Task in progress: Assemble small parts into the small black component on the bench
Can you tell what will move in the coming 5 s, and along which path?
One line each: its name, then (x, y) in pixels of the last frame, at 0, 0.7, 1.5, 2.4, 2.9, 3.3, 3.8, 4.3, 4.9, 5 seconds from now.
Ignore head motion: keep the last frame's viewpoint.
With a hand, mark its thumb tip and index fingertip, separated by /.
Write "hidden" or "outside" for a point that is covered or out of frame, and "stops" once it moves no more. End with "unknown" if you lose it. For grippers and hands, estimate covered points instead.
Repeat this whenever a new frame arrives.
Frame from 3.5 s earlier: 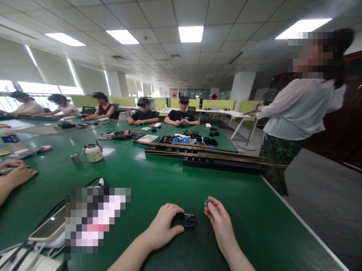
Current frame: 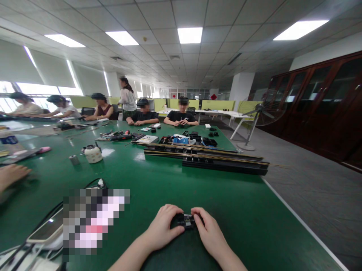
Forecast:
small grey scroll wheel: (188, 221) (188, 221) (188, 222) (197, 208) (203, 204) (204, 204) (203, 203) (203, 203) (191, 215) (188, 217)
right hand: (195, 214)/(190, 213) (195, 214)/(190, 213) (191, 230)/(188, 223) (197, 211)/(198, 208) (203, 206)/(204, 204) (205, 206)/(206, 202) (205, 205)/(206, 202) (205, 205)/(204, 201) (192, 219)/(191, 211) (190, 222)/(188, 216)

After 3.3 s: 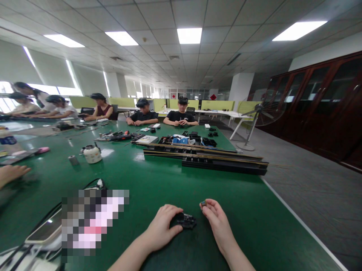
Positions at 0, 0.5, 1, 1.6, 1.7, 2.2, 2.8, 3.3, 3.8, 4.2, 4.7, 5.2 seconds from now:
small grey scroll wheel: (203, 203) (203, 203) (202, 203) (190, 214) (187, 217) (187, 218) (187, 220) (187, 220) (187, 218) (187, 221) (187, 222) (190, 215)
right hand: (204, 206)/(205, 202) (204, 205)/(205, 202) (204, 205)/(204, 201) (191, 219)/(190, 211) (190, 222)/(187, 216) (190, 222)/(188, 214) (202, 205)/(198, 204) (205, 203)/(200, 203) (190, 223)/(189, 212) (189, 230)/(186, 222) (189, 228)/(186, 223) (192, 219)/(190, 214)

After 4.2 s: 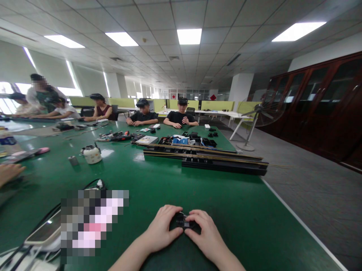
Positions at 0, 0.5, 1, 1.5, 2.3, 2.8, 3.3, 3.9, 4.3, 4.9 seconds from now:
small grey scroll wheel: (186, 222) (186, 222) (190, 216) (194, 210) (200, 207) (202, 204) (205, 203) (205, 203) (204, 203) (200, 205)
right hand: (188, 231)/(185, 223) (188, 229)/(185, 223) (191, 220)/(189, 215) (194, 213)/(194, 210) (202, 206)/(202, 203) (204, 205)/(204, 202) (208, 203)/(207, 201) (208, 203)/(207, 201) (207, 204)/(207, 200) (201, 207)/(200, 203)

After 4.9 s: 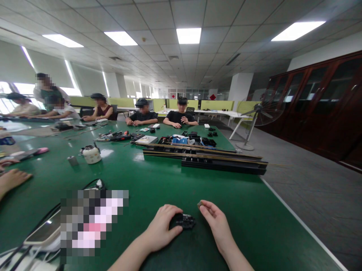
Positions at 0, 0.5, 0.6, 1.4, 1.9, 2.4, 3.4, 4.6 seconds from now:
small grey scroll wheel: (200, 204) (190, 213) (188, 215) (187, 220) stops
left hand: (180, 229)/(184, 215) (178, 230)/(183, 215) (178, 230)/(183, 215) (179, 228)/(184, 213) (179, 227)/(184, 211) (178, 222)/(184, 210) (179, 227)/(184, 214) (178, 227)/(183, 211)
right hand: (201, 206)/(200, 202) (192, 216)/(190, 209) (191, 219)/(189, 211) (196, 209)/(192, 205) (204, 203)/(198, 202) (206, 202)/(200, 202) (206, 202)/(200, 202) (188, 228)/(185, 223)

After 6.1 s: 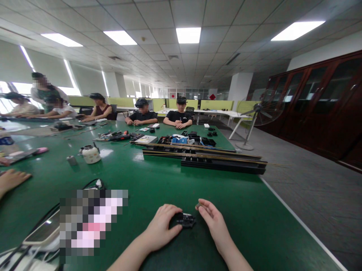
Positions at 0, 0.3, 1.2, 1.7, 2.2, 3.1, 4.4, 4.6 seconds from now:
small grey scroll wheel: (197, 206) (200, 204) (204, 201) (205, 202) (204, 201) (202, 201) (185, 220) (186, 221)
right hand: (200, 206)/(198, 201) (204, 203)/(201, 199) (207, 202)/(205, 198) (208, 201)/(205, 198) (207, 202)/(204, 198) (204, 203)/(203, 200) (186, 225)/(184, 219) (187, 227)/(183, 221)

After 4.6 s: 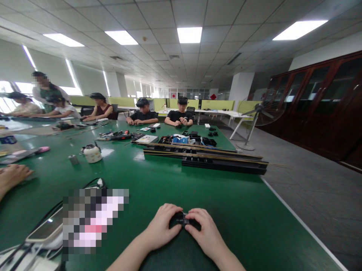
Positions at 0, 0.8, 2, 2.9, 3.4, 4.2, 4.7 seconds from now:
right hand: (187, 226)/(184, 220) (188, 226)/(183, 221) (195, 223)/(189, 208) (203, 219)/(192, 207) (200, 217)/(190, 209) (198, 214)/(190, 208) (188, 227)/(185, 219)

